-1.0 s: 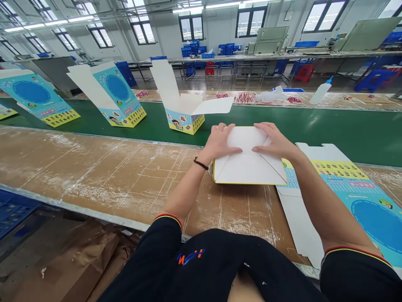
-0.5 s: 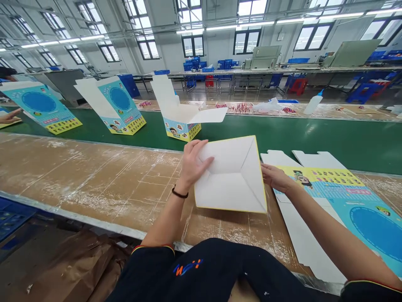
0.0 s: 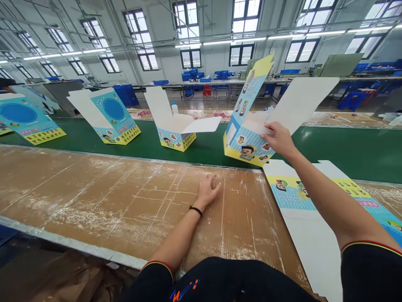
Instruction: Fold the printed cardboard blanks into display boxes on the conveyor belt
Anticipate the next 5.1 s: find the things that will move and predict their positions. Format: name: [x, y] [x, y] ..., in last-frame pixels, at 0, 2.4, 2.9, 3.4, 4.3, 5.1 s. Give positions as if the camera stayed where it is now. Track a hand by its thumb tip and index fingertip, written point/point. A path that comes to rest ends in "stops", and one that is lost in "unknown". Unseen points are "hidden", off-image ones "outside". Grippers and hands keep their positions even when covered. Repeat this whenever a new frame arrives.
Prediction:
blue and yellow cardboard display box: [258, 122] [227, 129] stops
blue and yellow cardboard display box: [327, 218] [241, 181] [255, 154] [267, 186] [253, 186] [258, 193]
left hand: [215, 180]/[214, 174] [168, 102]/[160, 98] unknown
right hand: [262, 136]/[261, 130] [279, 191]/[275, 185] [296, 162]/[291, 135] [265, 162]/[266, 161] [280, 164]/[270, 155] [258, 168]/[256, 163]

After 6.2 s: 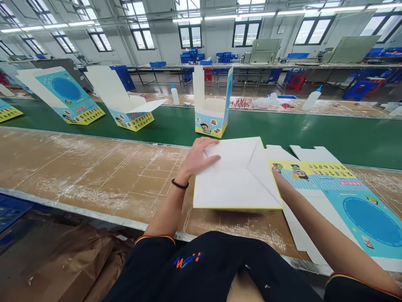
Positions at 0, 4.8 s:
blue and yellow cardboard display box: [333, 203] [241, 139]
left hand: [219, 156]/[219, 144] [210, 103]/[222, 97]
right hand: [256, 166]/[247, 174] [252, 131]/[258, 144]

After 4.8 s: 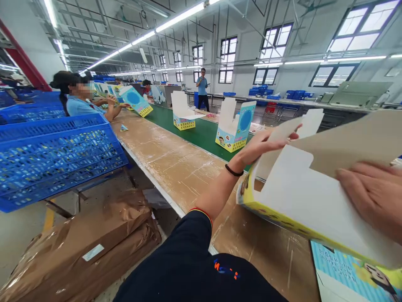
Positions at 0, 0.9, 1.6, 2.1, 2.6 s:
blue and yellow cardboard display box: [314, 185] [282, 187] [276, 193] [273, 192] [252, 191]
left hand: [290, 142]/[299, 137] [265, 170]/[262, 158] [259, 169]/[260, 168] [265, 173]/[263, 160] [214, 162]/[213, 152]
right hand: [322, 181]/[327, 199] [326, 182]/[314, 179] [286, 173]/[282, 169] [289, 169]/[292, 160] [302, 183]/[291, 183]

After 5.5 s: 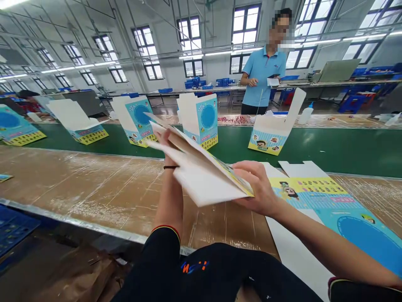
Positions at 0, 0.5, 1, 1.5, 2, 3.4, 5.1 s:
blue and yellow cardboard display box: [201, 166] [202, 141] [227, 145] [228, 159] [220, 157] [214, 170] [292, 136]
blue and yellow cardboard display box: [327, 222] [327, 222] [327, 222] [327, 222] [327, 222] [327, 222] [304, 219]
right hand: [228, 195]/[236, 172] [250, 141]/[277, 102] [217, 132]/[226, 146] [210, 164]/[214, 170] [247, 132]/[249, 126] unknown

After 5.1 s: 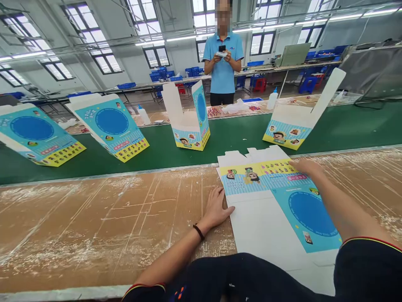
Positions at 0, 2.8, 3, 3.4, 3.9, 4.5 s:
blue and yellow cardboard display box: [280, 206] [200, 179] [205, 178] [195, 182] [198, 181] [205, 187]
left hand: [232, 208]/[227, 191] [161, 152]/[164, 129] [140, 162]/[169, 137] [178, 167]/[168, 154] [174, 167]/[171, 155] [188, 182]/[185, 157]

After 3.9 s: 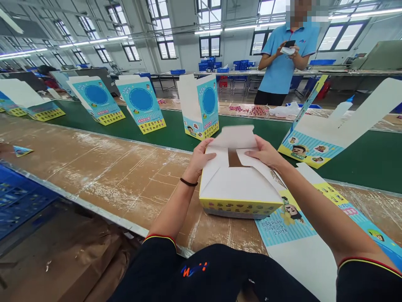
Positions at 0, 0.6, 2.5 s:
blue and yellow cardboard display box: [239, 176] [240, 184] [199, 196]
left hand: [216, 155]/[214, 144] [222, 173]/[224, 149] [185, 167]/[181, 153]
right hand: [244, 152]/[241, 141] [238, 168]/[232, 148] [237, 173]/[234, 181]

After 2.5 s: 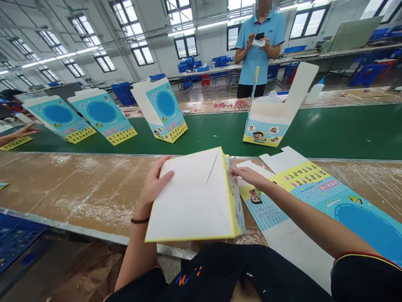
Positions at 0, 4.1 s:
blue and yellow cardboard display box: [314, 214] [310, 138]
left hand: [174, 171]/[169, 158] [263, 123]/[272, 93]
right hand: [229, 168]/[228, 176] [339, 161]/[332, 149]

